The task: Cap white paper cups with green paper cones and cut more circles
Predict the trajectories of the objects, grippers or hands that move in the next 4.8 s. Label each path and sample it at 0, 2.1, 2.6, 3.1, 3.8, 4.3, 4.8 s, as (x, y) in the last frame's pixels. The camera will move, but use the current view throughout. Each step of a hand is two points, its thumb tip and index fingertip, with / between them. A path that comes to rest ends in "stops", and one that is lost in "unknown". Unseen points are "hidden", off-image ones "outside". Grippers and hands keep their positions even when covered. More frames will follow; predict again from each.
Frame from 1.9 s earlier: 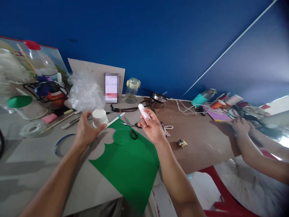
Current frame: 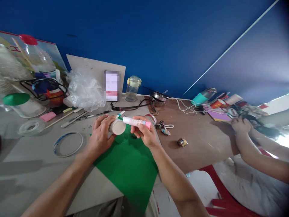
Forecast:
white paper cup: (117, 127) (100, 116) (97, 115) (97, 115) (98, 115) stops
pink and white glue stick: (136, 122) hidden (142, 114) (136, 110) stops
left hand: (115, 130)/(116, 119) (105, 120)/(95, 111) (103, 119)/(92, 108) (103, 118)/(92, 108) (103, 119)/(94, 108) stops

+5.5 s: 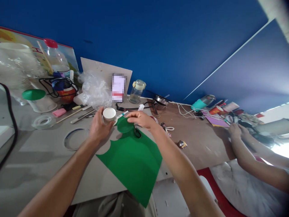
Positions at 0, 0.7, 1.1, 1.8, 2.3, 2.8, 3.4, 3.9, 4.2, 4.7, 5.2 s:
white paper cup: (109, 115) (119, 124) (117, 121) (102, 113) stops
green paper circle cone: (125, 125) (122, 115) (137, 107) (126, 129) (121, 119) (123, 118) (123, 117) (121, 116) (122, 116) (121, 120) (122, 117)
left hand: (113, 121)/(104, 107) (120, 129)/(113, 110) (117, 125)/(108, 108) (117, 120)/(116, 122) (118, 120)/(114, 122) (121, 123)/(116, 126) (123, 123)/(119, 125) (122, 123)/(117, 125) (118, 121)/(115, 125) (119, 123)/(115, 127) (119, 123)/(115, 127)
right hand: (126, 122)/(124, 121) (130, 118)/(126, 118) (141, 110)/(142, 111) (127, 124)/(128, 124) (124, 122)/(129, 126) (128, 120)/(134, 124) (124, 121)/(128, 124) (121, 123)/(123, 126) (122, 121)/(123, 121) (117, 129)/(119, 111) (121, 122)/(123, 122)

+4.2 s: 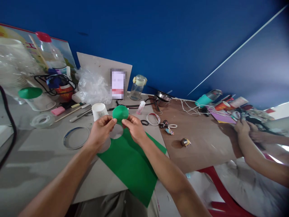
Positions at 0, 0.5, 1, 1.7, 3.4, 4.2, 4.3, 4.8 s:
white paper cup: (99, 111) (99, 111) (99, 111) (99, 111) (99, 111) (102, 119) stops
green paper circle cone: (121, 113) (120, 118) (121, 115) (118, 111) (103, 111) stops
left hand: (117, 119)/(114, 123) (118, 121)/(114, 125) (118, 121)/(114, 125) (99, 110)/(89, 104) (98, 109)/(98, 101) (106, 113)/(102, 104) stops
right hand: (121, 119)/(123, 119) (116, 127)/(118, 108) (120, 120)/(122, 120) (115, 114)/(121, 115) (104, 114)/(102, 111) (103, 112)/(102, 106) (103, 111)/(102, 105) (103, 112)/(101, 112)

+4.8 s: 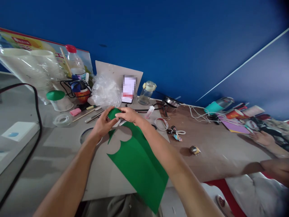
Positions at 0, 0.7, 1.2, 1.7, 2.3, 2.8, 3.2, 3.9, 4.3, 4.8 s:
right hand: (115, 115)/(113, 114) (124, 112)/(121, 112) (130, 116)/(126, 110) (108, 112)/(111, 105) (109, 115)/(110, 109) (108, 116)/(110, 110) (108, 116)/(110, 109) (109, 117)/(111, 106) (108, 117)/(111, 106) (105, 117)/(111, 106)

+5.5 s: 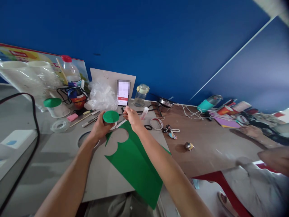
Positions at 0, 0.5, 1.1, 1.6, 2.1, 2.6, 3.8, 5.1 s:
white paper cup: (112, 125) (112, 125) (111, 119) stops
pink and white glue stick: (144, 113) (144, 113) (144, 113) (144, 113) (144, 113) (144, 113) (149, 127) (146, 131)
green paper circle cone: (111, 117) (111, 117) (130, 116) (132, 120) (134, 122) (134, 124) (135, 134) (140, 134)
left hand: (115, 123)/(105, 111) (115, 123)/(105, 111) (107, 113)/(108, 114) (130, 126)/(125, 128) (132, 128)/(127, 131) (133, 131)/(129, 133) (132, 135)/(130, 130) (125, 125)/(124, 127)
right hand: (125, 105)/(123, 112) (116, 115)/(118, 112) (137, 117)/(139, 111) (140, 120)/(137, 120) (137, 124)/(137, 127) (152, 114)/(146, 119) (152, 126)/(141, 128) (150, 128)/(138, 133)

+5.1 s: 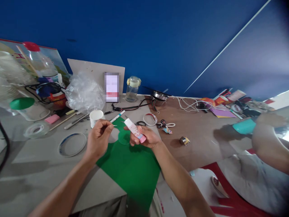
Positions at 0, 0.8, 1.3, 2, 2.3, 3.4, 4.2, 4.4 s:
pink and white glue stick: (135, 130) (143, 122) (141, 123) (139, 124) (143, 122) (148, 118) stops
small white tape backing strip: (114, 125) (124, 159) (122, 149) (119, 162) (117, 168) hidden hidden hidden
left hand: (113, 125)/(111, 127) (126, 157)/(130, 165) (124, 149)/(125, 152) (129, 178)/(137, 182) (132, 156)/(132, 164) unknown
right hand: (139, 127)/(128, 133) (146, 119)/(132, 119) (146, 122)/(134, 121) (147, 119)/(133, 122) (149, 123)/(138, 114) (160, 127)/(142, 110) (157, 128)/(141, 112) (158, 128)/(142, 113)

